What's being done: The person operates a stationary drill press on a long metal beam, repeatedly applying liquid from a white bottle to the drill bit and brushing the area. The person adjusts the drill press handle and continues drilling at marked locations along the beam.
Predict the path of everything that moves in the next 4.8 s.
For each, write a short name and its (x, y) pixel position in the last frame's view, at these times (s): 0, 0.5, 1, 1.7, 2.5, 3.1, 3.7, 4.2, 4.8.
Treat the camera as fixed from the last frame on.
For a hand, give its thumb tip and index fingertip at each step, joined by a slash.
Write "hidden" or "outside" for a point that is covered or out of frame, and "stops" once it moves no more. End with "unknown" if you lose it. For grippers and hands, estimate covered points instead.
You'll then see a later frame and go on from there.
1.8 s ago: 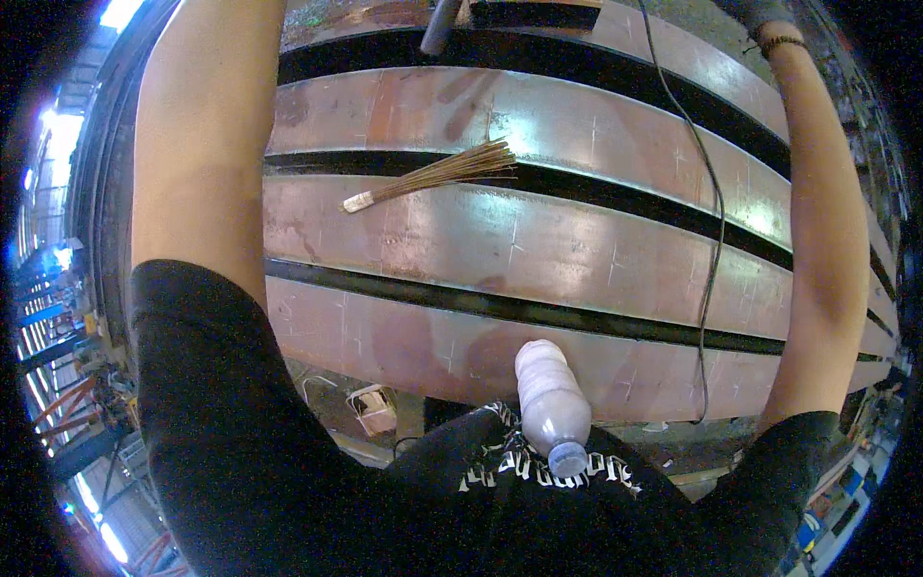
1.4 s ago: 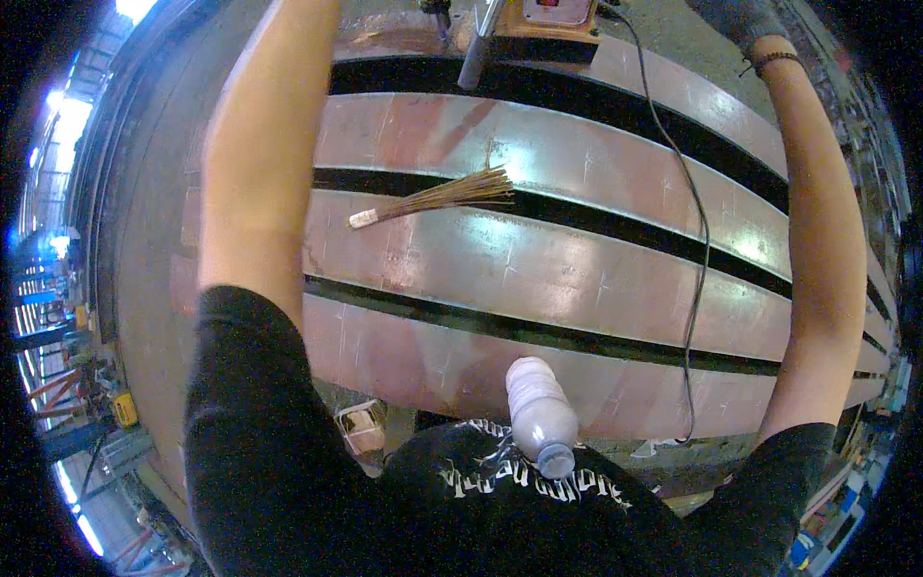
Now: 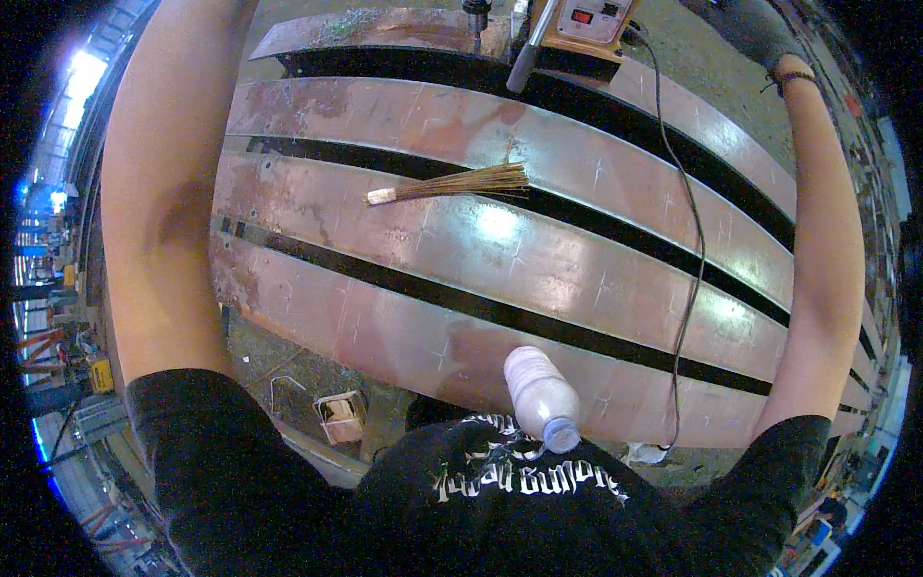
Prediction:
white plastic bottle with blue cap: (542, 395) (542, 395) (542, 395) (542, 395) (542, 395) (556, 360) (490, 215) (500, 205) (499, 207)
three-spoke drill press feed handle: (535, 40) (538, 41) (681, 33) (588, 21) outside outside outside stops
right hand: outside/(717, 6) (708, 8)/(741, 16) (659, 45)/(665, 41) (553, 63)/(567, 79) unknown

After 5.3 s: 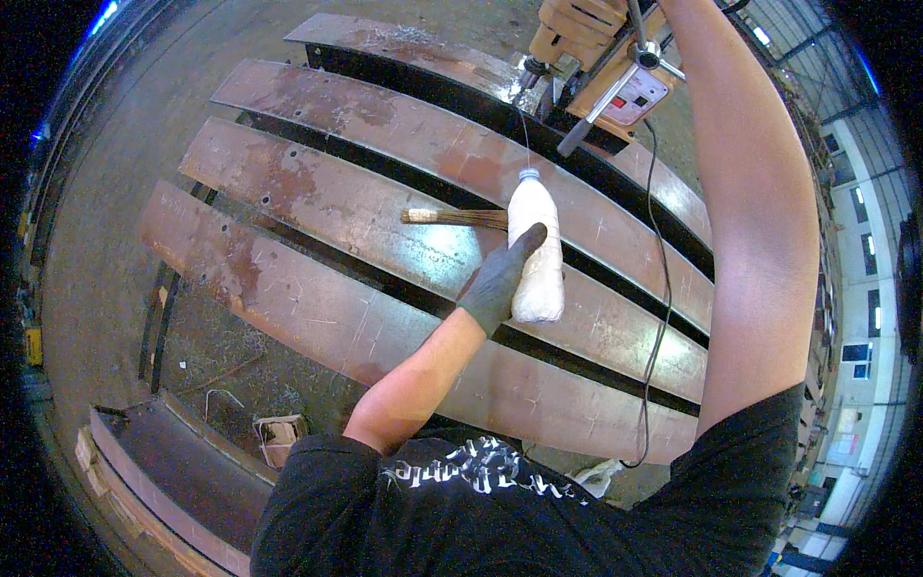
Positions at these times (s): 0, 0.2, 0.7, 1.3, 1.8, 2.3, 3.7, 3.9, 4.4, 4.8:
white plastic bottle with blue cap: (535, 248) (535, 247) (549, 258) hidden hidden hidden (534, 253) (538, 255) (545, 238) (585, 276)
three-spoke drill press feed handle: (648, 56) (647, 55) (672, 73) (643, 58) (636, 53) (636, 54) (637, 58) (644, 72) (630, 75) (629, 80)
left hand: (537, 227)/(547, 241) (536, 226)/(546, 240) (533, 230)/(544, 246) (505, 205)/(516, 211) (507, 194)/(512, 199) (516, 200)/(520, 206) (531, 234)/(549, 251) (535, 236)/(550, 254) (567, 260)/(544, 225) (577, 306)/(575, 247)

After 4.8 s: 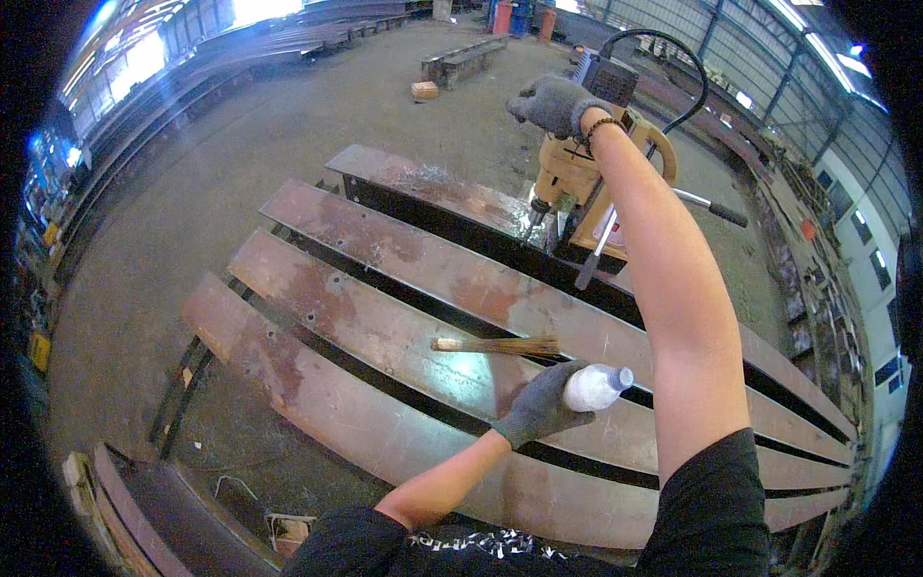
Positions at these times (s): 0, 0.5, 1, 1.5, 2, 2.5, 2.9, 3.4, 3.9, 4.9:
white plastic bottle with blue cap: (594, 387) (582, 392) (582, 392) (573, 388) (556, 385) (552, 387) (552, 385) (552, 387) (556, 385) (555, 376)
three-spoke drill press feed handle: (616, 206) (642, 184) (644, 177) (634, 183) (629, 181) (632, 182) (632, 180) (628, 181) (629, 181) (624, 175)
left hand: (591, 414)/(585, 363) (556, 382)/(547, 323) (603, 98)/(586, 80) (569, 140)/(555, 124) (570, 143)/(550, 123) (571, 143)/(552, 126) (570, 145)/(553, 128) (566, 146)/(551, 129) (566, 144)/(550, 127) (560, 125)/(551, 119)
right hand: (506, 104)/(523, 109) (506, 101)/(517, 101) (599, 135)/(595, 112) (544, 417)/(564, 365) (538, 399)/(537, 381) (534, 394)/(529, 381) (535, 393)/(529, 379) (536, 393)/(530, 383) (538, 393)/(532, 384) (560, 380)/(551, 363)

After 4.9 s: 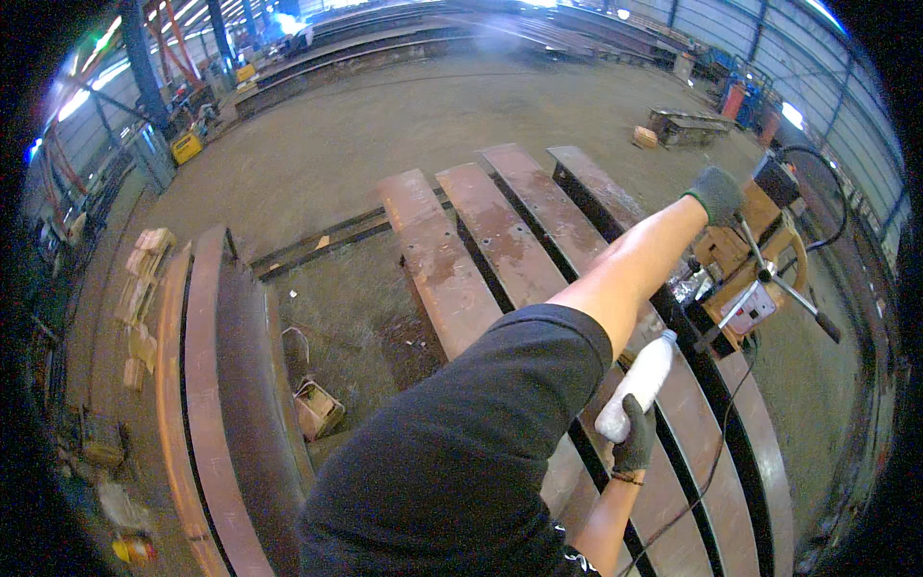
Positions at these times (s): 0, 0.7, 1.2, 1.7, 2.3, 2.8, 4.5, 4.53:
white plastic bottle with blue cap: (637, 387) (627, 402) (628, 403) (631, 395) (623, 407) (624, 408) (610, 396) (610, 397)
left hand: (736, 209)/(732, 202) (730, 217)/(724, 207) (734, 225)/(728, 207) (734, 223)/(728, 205) (734, 224)/(727, 208) (732, 225)/(725, 209) (715, 209)/(711, 198) (716, 210)/(712, 198)
right hand: (637, 399)/(637, 387) (630, 396)/(620, 392) (630, 396)/(618, 394) (637, 396)/(629, 385) (633, 395)/(617, 394) (628, 397)/(614, 391) (619, 376)/(606, 381) (619, 375)/(605, 382)

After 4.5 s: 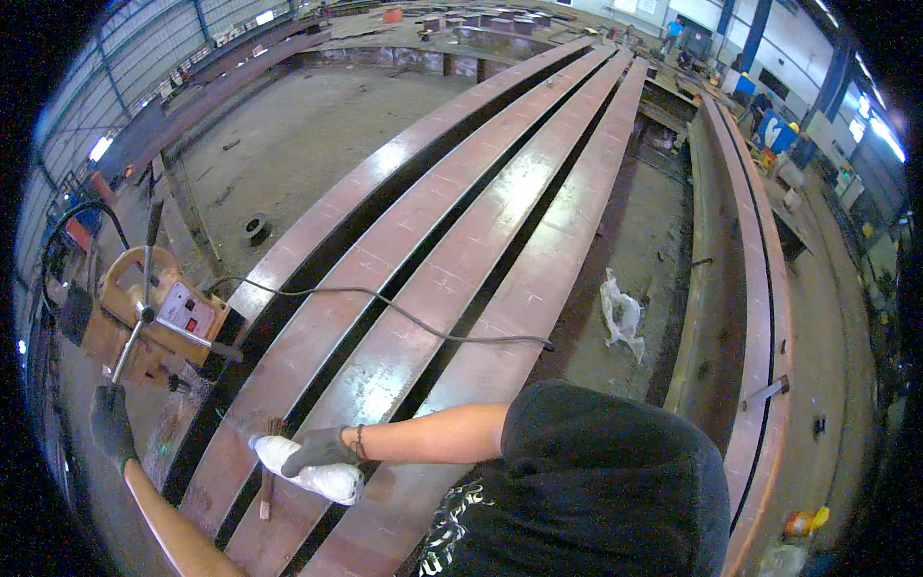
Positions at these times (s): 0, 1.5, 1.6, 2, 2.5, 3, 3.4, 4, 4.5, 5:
white plastic bottle with blue cap: (309, 469) (288, 483) (287, 484) (287, 484) (289, 481) (288, 483) (291, 480) (290, 480) (291, 479) (275, 468)
left hand: (114, 388)/(108, 389) (123, 380)/(114, 385) (123, 380)/(113, 387) (125, 382)/(116, 389) (124, 383)/(115, 390) (126, 384)/(116, 392) (127, 387)/(118, 396) stops
right hand: (284, 471)/(299, 475) (292, 467)/(304, 467) (291, 466)/(303, 467) (291, 469)/(304, 470) (291, 466)/(304, 468) (291, 467)/(305, 470) (294, 467)/(302, 465) (293, 467)/(304, 469) (295, 469)/(303, 466) (296, 461)/(286, 431)

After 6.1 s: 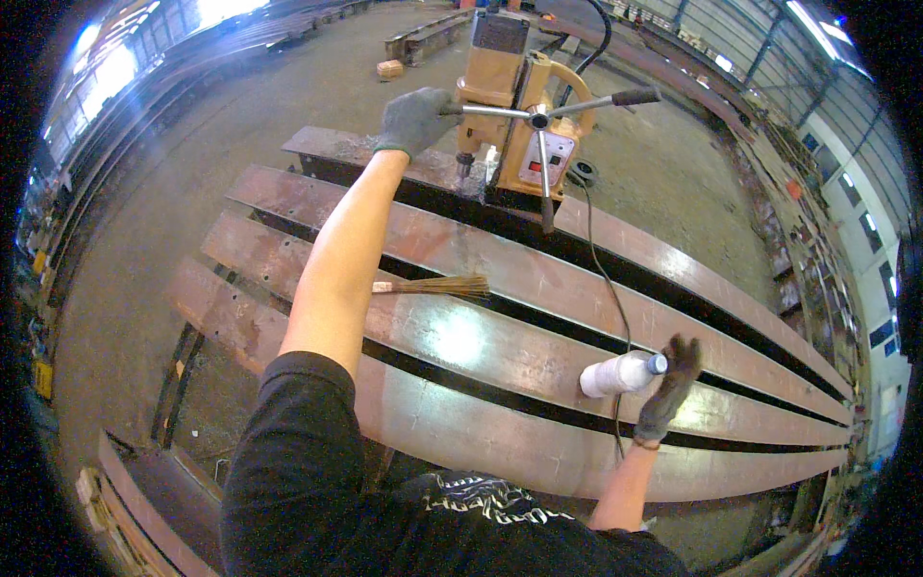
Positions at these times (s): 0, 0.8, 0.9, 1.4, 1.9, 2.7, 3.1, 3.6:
brown stick brush: (431, 286) (431, 286) (431, 286) (431, 286) (431, 286) (434, 283) (421, 251) (401, 196)
left hand: (460, 117)/(445, 110) (460, 116)/(443, 112) (458, 118)/(443, 112) (454, 118)/(438, 113) (454, 124)/(435, 118) (411, 297)/(403, 285) (391, 277)/(386, 272) (388, 217)/(392, 220)
right hand: (677, 366)/(694, 341) (611, 106)/(619, 96) (610, 105)/(619, 96) (609, 97)/(616, 93) (605, 88)/(612, 83) (489, 199)/(497, 205) (502, 154)/(523, 156) (517, 148)/(523, 151)

